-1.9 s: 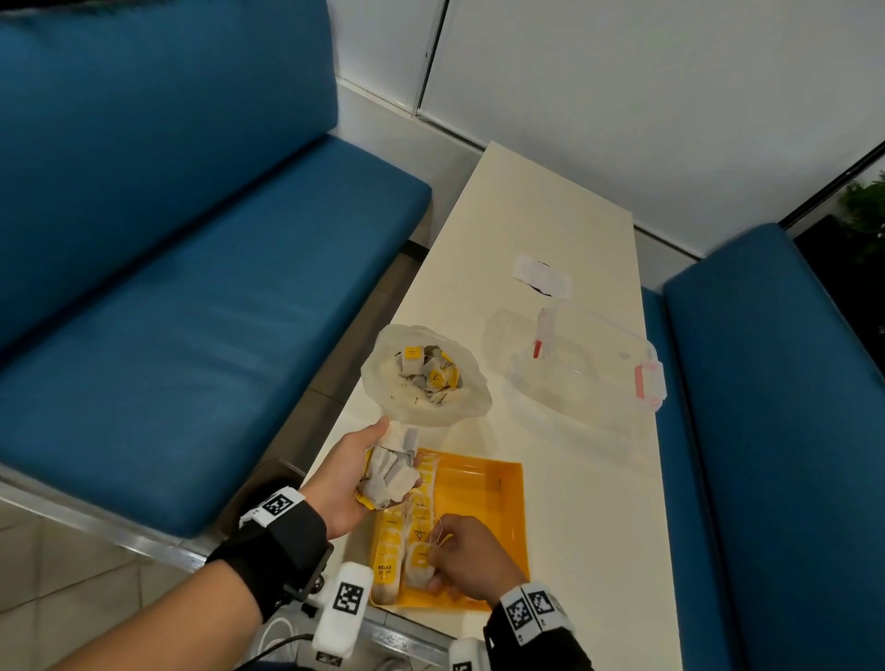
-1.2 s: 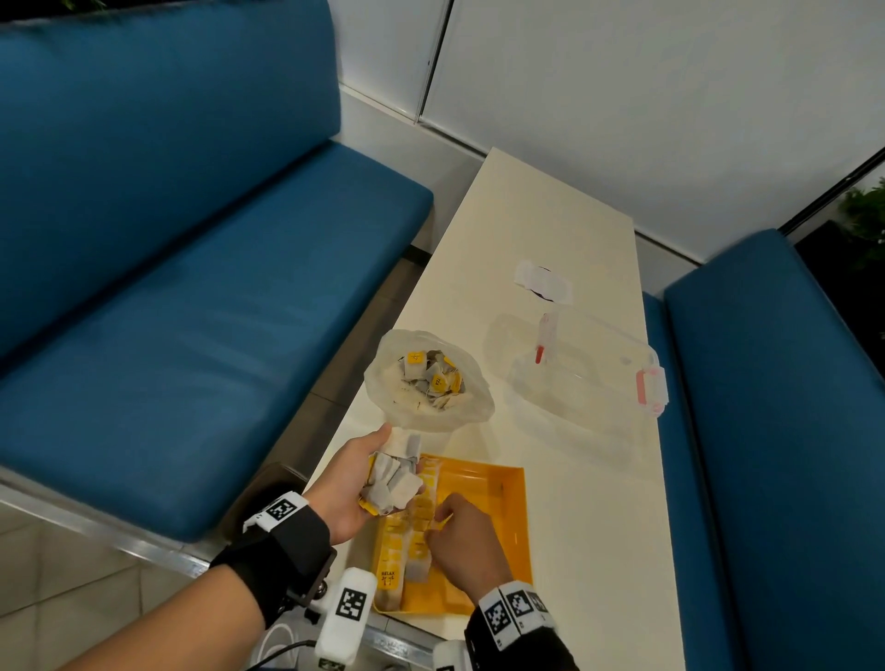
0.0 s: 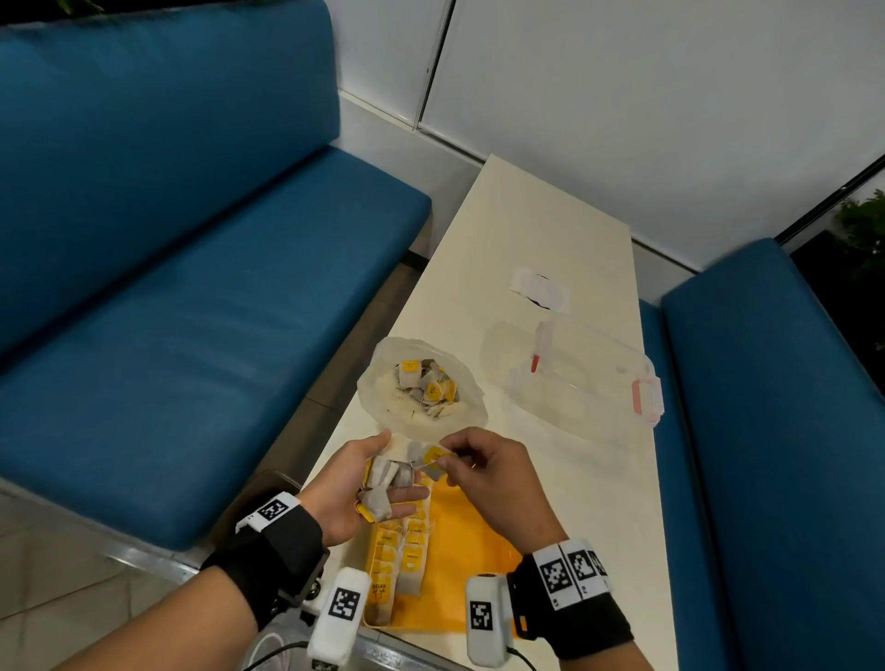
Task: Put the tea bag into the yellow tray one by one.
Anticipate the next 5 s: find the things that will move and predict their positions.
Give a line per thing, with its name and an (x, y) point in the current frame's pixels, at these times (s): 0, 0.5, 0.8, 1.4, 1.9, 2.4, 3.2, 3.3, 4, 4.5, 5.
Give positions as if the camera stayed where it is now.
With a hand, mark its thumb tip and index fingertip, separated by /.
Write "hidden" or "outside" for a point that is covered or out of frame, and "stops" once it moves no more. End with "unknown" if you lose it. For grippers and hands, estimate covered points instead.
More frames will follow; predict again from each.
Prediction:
bunch of tea bags: (383, 487) (381, 486) (383, 486) (385, 489) (385, 491) (386, 497) (393, 495) (390, 494) (376, 496) (381, 502) (379, 505)
tea bag with yellow tag: (430, 459) (450, 495) (439, 557) (407, 591) (407, 578) (408, 581) (408, 581) (408, 581) (408, 581) hidden hidden
tea bag with yellow tag: hidden hidden hidden hidden hidden hidden (430, 455) (436, 455) (444, 533) (412, 603) (408, 594)
left hand: (387, 434)/(416, 454) (387, 433)/(416, 461) (387, 433)/(418, 462) (387, 435)/(419, 464) (386, 438)/(417, 465) (398, 438)/(428, 466) (409, 435)/(433, 475) (415, 439)/(430, 469) (403, 457)/(413, 458) (406, 466)/(418, 463) (401, 465)/(419, 467)
right hand: (441, 460)/(439, 454) (459, 488)/(463, 493) (445, 543)/(447, 545) (416, 574)/(413, 571) (418, 568)/(416, 565) (417, 472)/(410, 454) (433, 457)/(428, 446) (439, 455)/(436, 450) (454, 522)/(455, 525) (418, 589)/(415, 584) (420, 580)/(420, 573)

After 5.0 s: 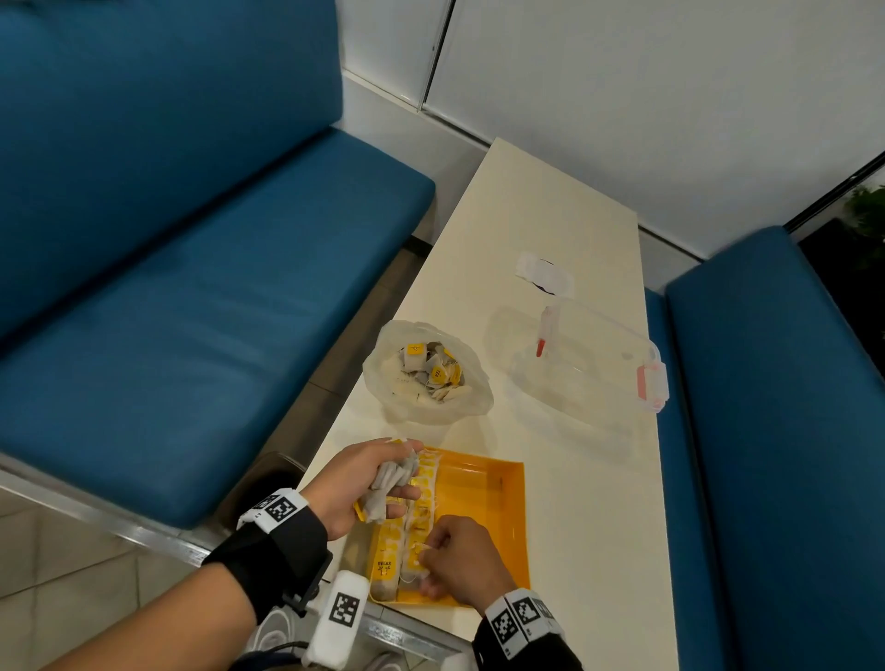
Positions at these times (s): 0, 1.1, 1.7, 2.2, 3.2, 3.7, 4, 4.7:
bunch of tea bags: (386, 484) (402, 452) (405, 435) (406, 433) (393, 449) (391, 456) (391, 458) (392, 470)
tea bag with yellow tag: hidden hidden (430, 463) (439, 461) (438, 506) (416, 582) (410, 582) (410, 577)
left hand: (407, 446)/(425, 448) (397, 409)/(428, 431) (415, 464)/(424, 424) (426, 468)/(430, 422) (413, 472)/(416, 440) (411, 478)/(416, 449) (411, 476)/(417, 451) (410, 442)/(422, 445)
right hand: (425, 558)/(425, 551) (395, 499)/(384, 478) (435, 472)/(441, 472) (456, 453)/(451, 449) (452, 507)/(453, 503) (427, 571)/(419, 565) (419, 581)/(412, 569) (409, 585)/(421, 549)

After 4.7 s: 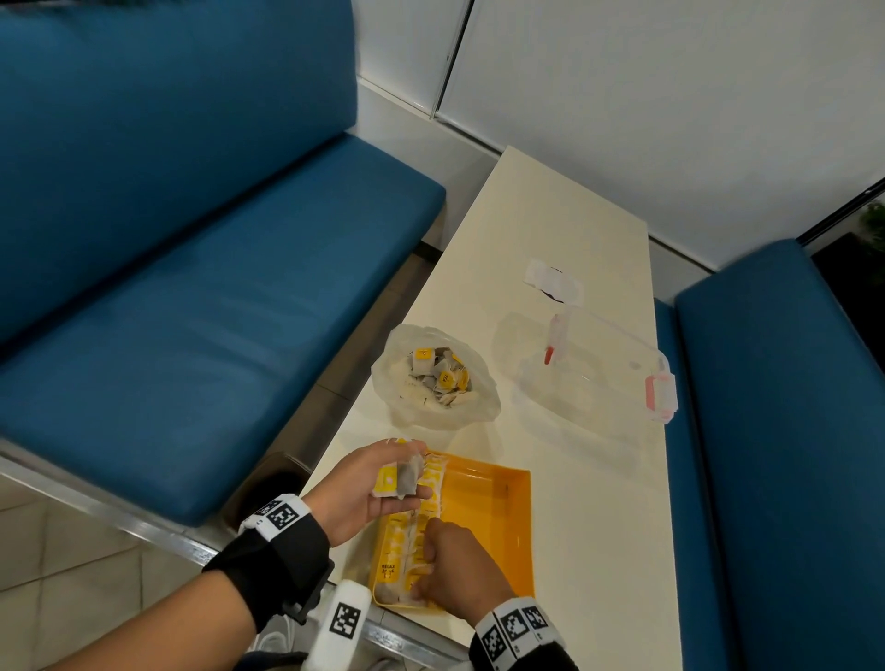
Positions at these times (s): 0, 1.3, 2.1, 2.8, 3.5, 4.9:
bunch of tea bags: (398, 473) (417, 453) (405, 436) (388, 444) (360, 435) (384, 460)
tea bag with yellow tag: hidden hidden (448, 470) (471, 481) (463, 494) hidden
tea bag with yellow tag: hidden hidden hidden (422, 469) (390, 452) (413, 475)
left hand: (417, 446)/(429, 449) (411, 413)/(456, 447) (430, 453)/(434, 431) (413, 475)/(416, 442) (383, 460)/(382, 431) (404, 485)/(409, 455)
right hand: (413, 590)/(425, 554) (420, 488)/(413, 480) (462, 462)/(457, 454) (474, 469)/(462, 461) (480, 485)/(468, 488) (458, 456)/(468, 450)

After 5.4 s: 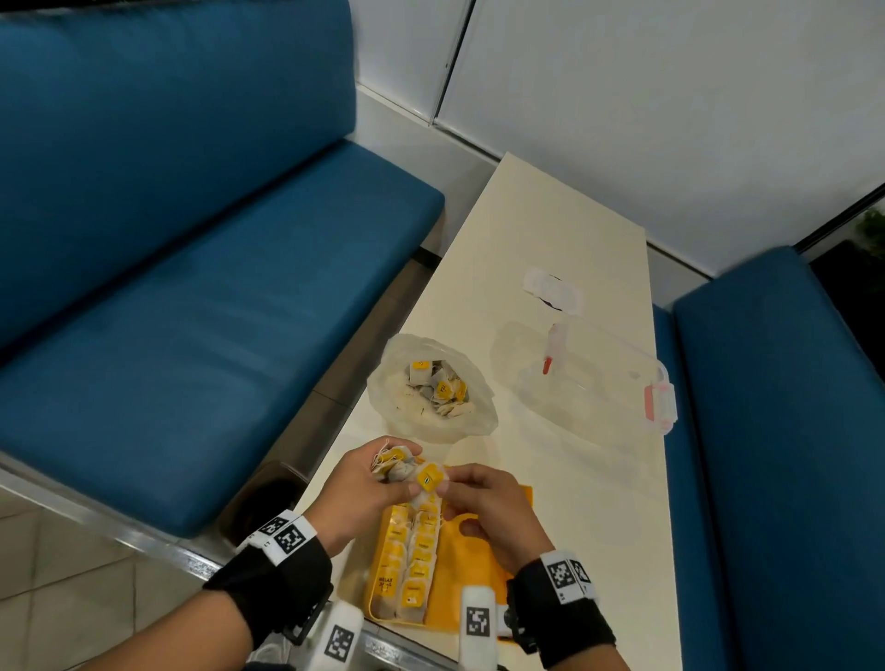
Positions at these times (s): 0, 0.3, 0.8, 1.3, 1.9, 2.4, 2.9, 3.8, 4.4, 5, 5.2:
bunch of tea bags: (394, 462) (404, 466) (372, 470) (374, 475) (373, 479) (374, 479) (396, 474) (384, 468) (371, 473) (374, 485) (375, 485)
tea bag with yellow tag: (429, 479) (441, 479) (479, 546) (460, 510) (454, 497) (451, 494) (451, 493) (453, 491) (453, 491) hidden hidden
tea bag with yellow tag: hidden hidden hidden hidden hidden hidden hidden (475, 485) (463, 519) (453, 504) (451, 499)
left hand: (417, 491)/(420, 455) (428, 491)/(428, 458) (399, 492)/(392, 463) (399, 500)/(393, 469) (399, 503)/(394, 474) (399, 504)/(396, 473) (409, 492)/(425, 465) (397, 486)/(421, 470) (404, 492)/(392, 464) (401, 503)/(392, 465) (400, 504)/(391, 466)
right hand: (438, 488)/(439, 483) (454, 478)/(454, 479) (497, 539)/(484, 537) (472, 512)/(460, 501) (464, 491)/(463, 488) (458, 491)/(461, 491) (440, 473)/(443, 456) (480, 484)/(479, 481) (471, 523)/(472, 519) (463, 505)/(461, 501) (461, 501)/(462, 495)

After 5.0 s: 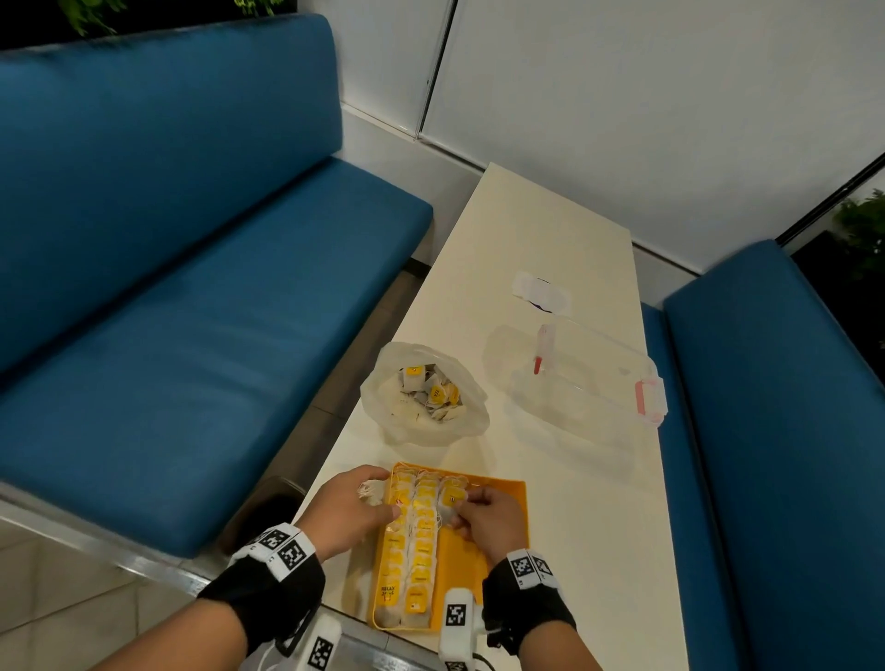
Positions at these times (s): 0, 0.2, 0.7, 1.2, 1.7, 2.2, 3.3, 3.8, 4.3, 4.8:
bunch of tea bags: (372, 491) (373, 491) (362, 496) (412, 496) (440, 487) (422, 465) (403, 466) (405, 468) (403, 469) (413, 472)
tea bag with yellow tag: hidden hidden hidden hidden hidden (447, 492) (475, 503) (454, 521) (450, 508) (453, 509)
left hand: (399, 507)/(389, 471) (399, 508)/(389, 472) (362, 441)/(385, 460) (413, 438)/(447, 485) (444, 488)/(461, 482) (440, 479)/(444, 474) (406, 466)/(421, 470) (410, 466)/(422, 470) (410, 472)/(418, 478) (422, 484)/(432, 484)
right hand: (461, 507)/(460, 503) (459, 503)/(460, 497) (468, 507)/(471, 499) (413, 506)/(412, 474) (444, 485)/(443, 478) (450, 485)/(452, 484) (485, 503)/(488, 500) (464, 519)/(464, 516) (459, 502)/(460, 501) (442, 479)/(448, 471)

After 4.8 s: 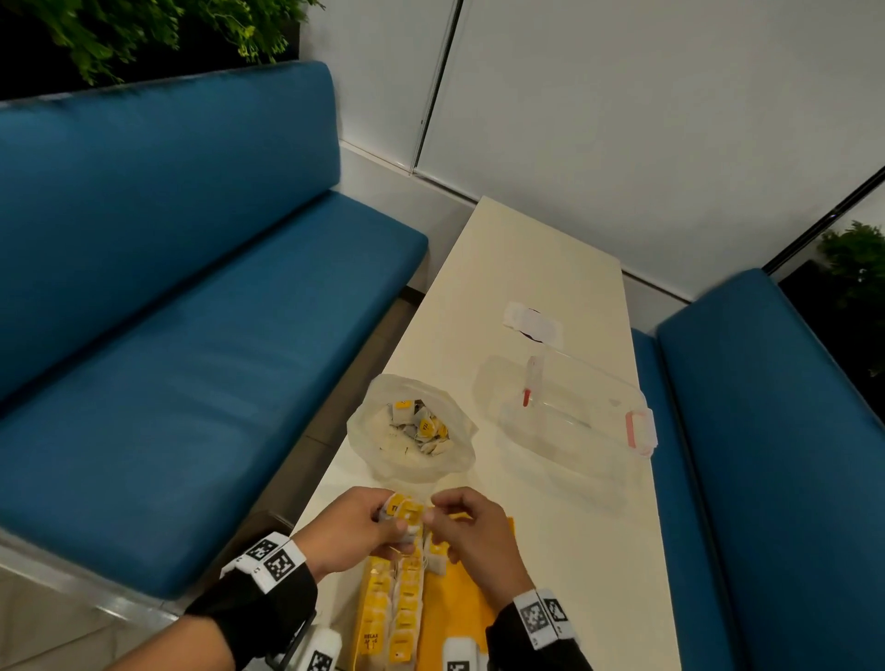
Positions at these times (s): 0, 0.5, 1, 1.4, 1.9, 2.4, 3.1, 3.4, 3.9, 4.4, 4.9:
tea bag with yellow tag: hidden (436, 514) (456, 545) (437, 571) (432, 560) (432, 559) (432, 559) (432, 559) hidden hidden hidden
tea bag with yellow tag: hidden (395, 498) (392, 504) (391, 506) (390, 506) (398, 508) (433, 508) (448, 552) (433, 587) (430, 579) (429, 580)
left hand: (407, 523)/(417, 522) (401, 494)/(410, 507) (396, 501)/(405, 512) (394, 505)/(401, 519) (395, 504)/(402, 518) (401, 502)/(405, 525) (408, 515)/(414, 500) (384, 525)/(374, 489) (382, 540)/(383, 498) (380, 540)/(384, 497) (403, 425)/(411, 413)
right hand: (427, 518)/(433, 509) (443, 518)/(449, 518) (463, 541)/(469, 540) (439, 565)/(448, 563) (437, 550)/(443, 549) (442, 528)/(446, 519) (446, 514)/(449, 514) (464, 551)/(464, 548) (445, 583)/(446, 577) (446, 575)/(442, 569) (449, 446)/(465, 440)

